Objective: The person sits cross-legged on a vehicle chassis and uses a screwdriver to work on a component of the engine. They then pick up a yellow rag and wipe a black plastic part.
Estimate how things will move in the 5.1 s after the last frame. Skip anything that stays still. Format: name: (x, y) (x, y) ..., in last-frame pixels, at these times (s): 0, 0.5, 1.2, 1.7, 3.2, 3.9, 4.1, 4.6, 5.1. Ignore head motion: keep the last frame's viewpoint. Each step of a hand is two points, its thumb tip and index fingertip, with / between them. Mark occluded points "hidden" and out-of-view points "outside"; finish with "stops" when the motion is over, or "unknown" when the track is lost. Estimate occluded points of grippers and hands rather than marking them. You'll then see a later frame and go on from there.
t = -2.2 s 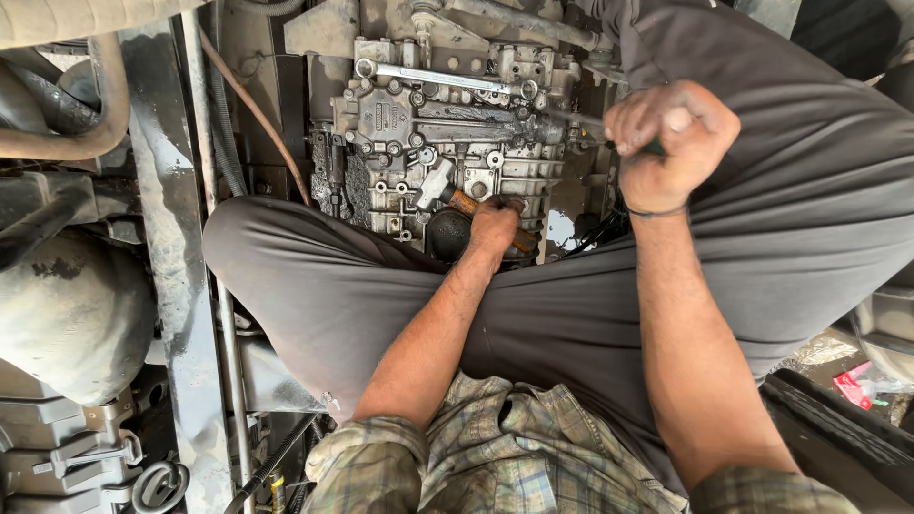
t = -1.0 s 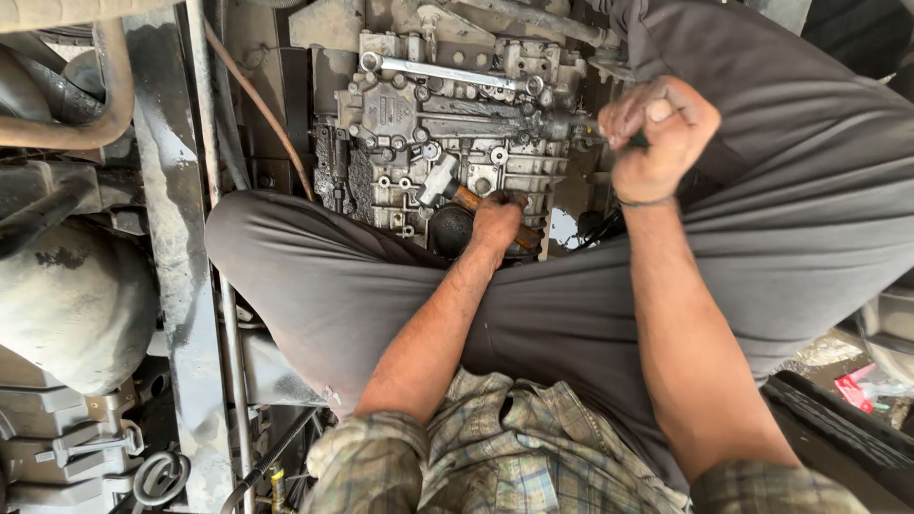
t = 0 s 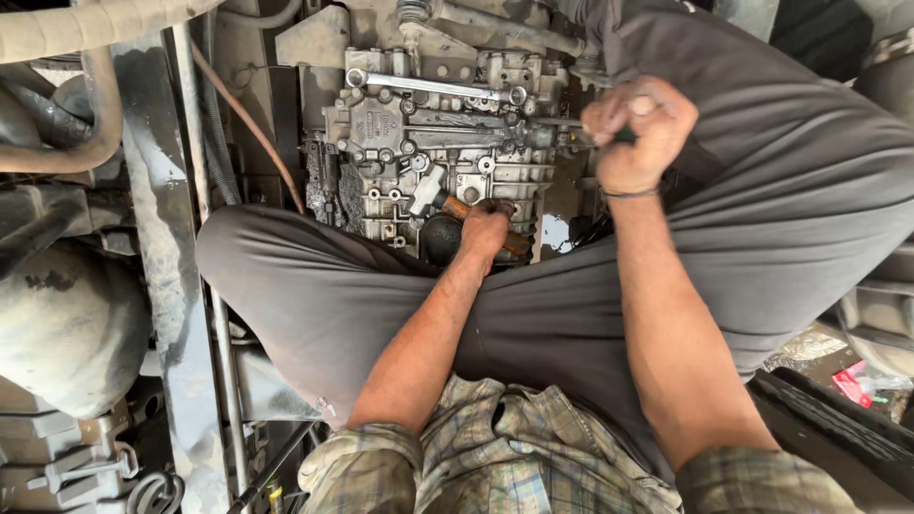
green-handled screwdriver: (586, 124) (602, 127) (610, 93) (612, 99) (587, 112) (586, 111) (581, 120) (579, 117) (611, 98)
left hand: (509, 203)/(505, 202) (505, 209)/(503, 210) (507, 211)/(506, 210) (503, 207)/(499, 205) (496, 215)/(491, 216) (505, 207)/(500, 208) stops
right hand: (641, 107)/(619, 135) (681, 88)/(644, 122) (704, 19)/(663, 64) (699, 41)/(660, 77) (646, 48)/(616, 88) (664, 68)/(628, 102) (665, 65)/(633, 96) (661, 58)/(632, 91) (685, 53)/(645, 83)

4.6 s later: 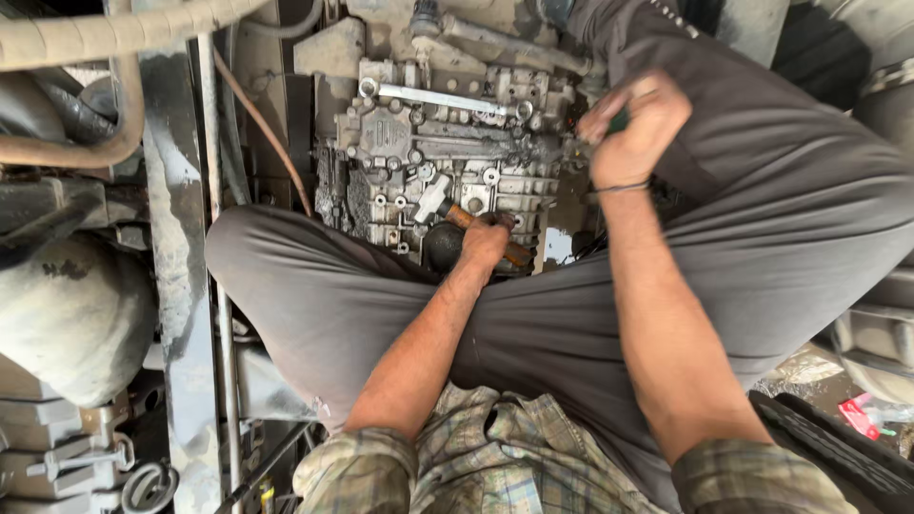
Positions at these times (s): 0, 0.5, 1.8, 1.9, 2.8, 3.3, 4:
green-handled screwdriver: (583, 134) (613, 118) (592, 132) (592, 140) (601, 131) (615, 121) (614, 128)
right hand: (662, 82)/(634, 111) (684, 78)/(646, 104) (678, 75)/(638, 102) (667, 77)/(629, 107) (716, 70)/(672, 93) (781, 76)/(714, 91) (788, 68)/(722, 85)

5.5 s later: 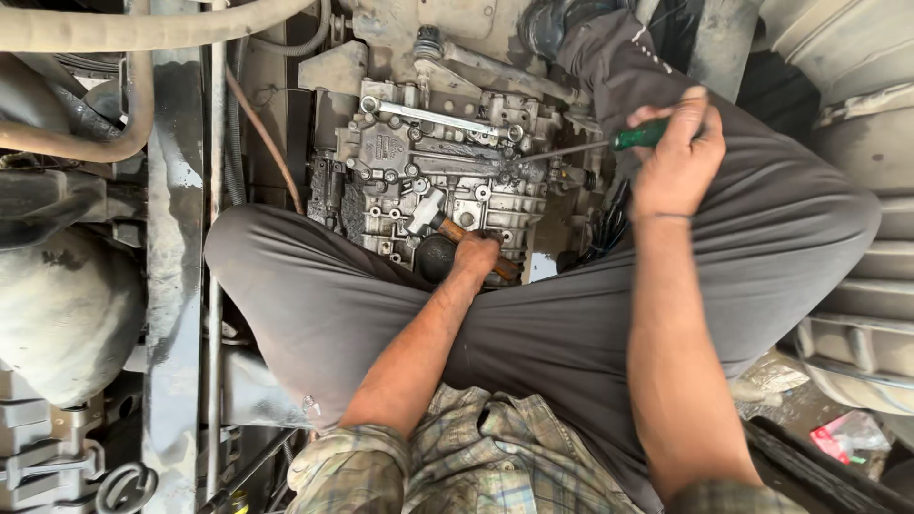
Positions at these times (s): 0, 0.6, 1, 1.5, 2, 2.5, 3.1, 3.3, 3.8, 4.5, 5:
green-handled screwdriver: (600, 144) (575, 200) (565, 200) (544, 221) (530, 229) (520, 222) (512, 217) (521, 232) (514, 220) (520, 233) (520, 232)
left hand: (494, 240)/(492, 241) (502, 232)/(494, 229) (506, 225)/(502, 227) (494, 237)/(491, 240) (541, 225)/(550, 236) (527, 219)/(535, 229) (520, 220)/(526, 224) (529, 241)/(533, 245) (518, 220)/(522, 239) (529, 229)/(532, 239) (528, 224)/(534, 237)
right hand: (699, 99)/(666, 119) (612, 226)/(620, 205) (589, 226)/(600, 206) (556, 248)/(565, 228) (550, 268)/(560, 253) (525, 263)/(532, 247) (525, 272)/(535, 261) (522, 273)/(532, 259) (524, 275)/(532, 264) (527, 284)/(531, 272) (529, 285)/(535, 267)

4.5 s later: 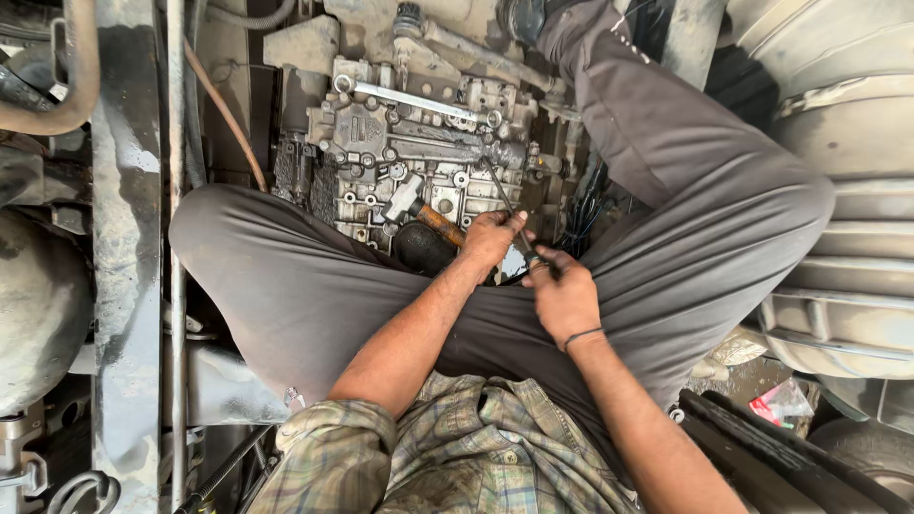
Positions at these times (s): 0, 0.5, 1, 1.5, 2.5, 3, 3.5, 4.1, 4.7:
left hand: (522, 214)/(524, 224) (522, 209)/(527, 222) (528, 216)/(531, 226) (523, 210)/(517, 215) (527, 211)/(521, 217) (529, 210)/(509, 213) (521, 210)/(521, 222) stops
right hand: (525, 271)/(527, 259) (526, 272)/(532, 254) (524, 267)/(532, 251) (527, 265)/(533, 250) (523, 267)/(532, 248) (519, 269)/(525, 241) (524, 262)/(528, 241) (520, 265)/(529, 249) (513, 261)/(521, 240)

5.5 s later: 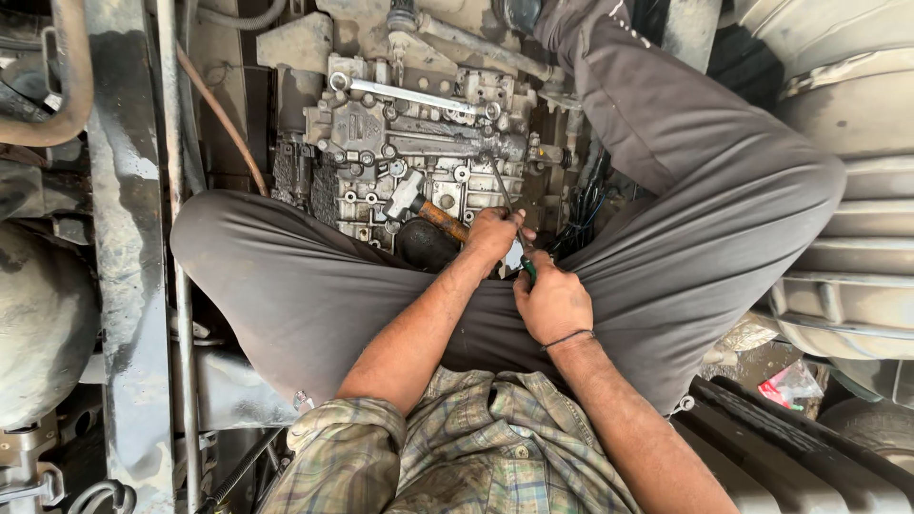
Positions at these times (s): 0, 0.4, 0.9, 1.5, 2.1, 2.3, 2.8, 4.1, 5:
green-handled screwdriver: (513, 217) (513, 216) (510, 218) (518, 213) (518, 214) (518, 214) (533, 219) (530, 217) (530, 228)
left hand: (524, 213)/(526, 224) (526, 216)/(526, 230) (519, 213)/(519, 226) (526, 209)/(522, 217) (527, 210)/(528, 222) (525, 211)/(529, 222) (537, 225)/(534, 230) stops

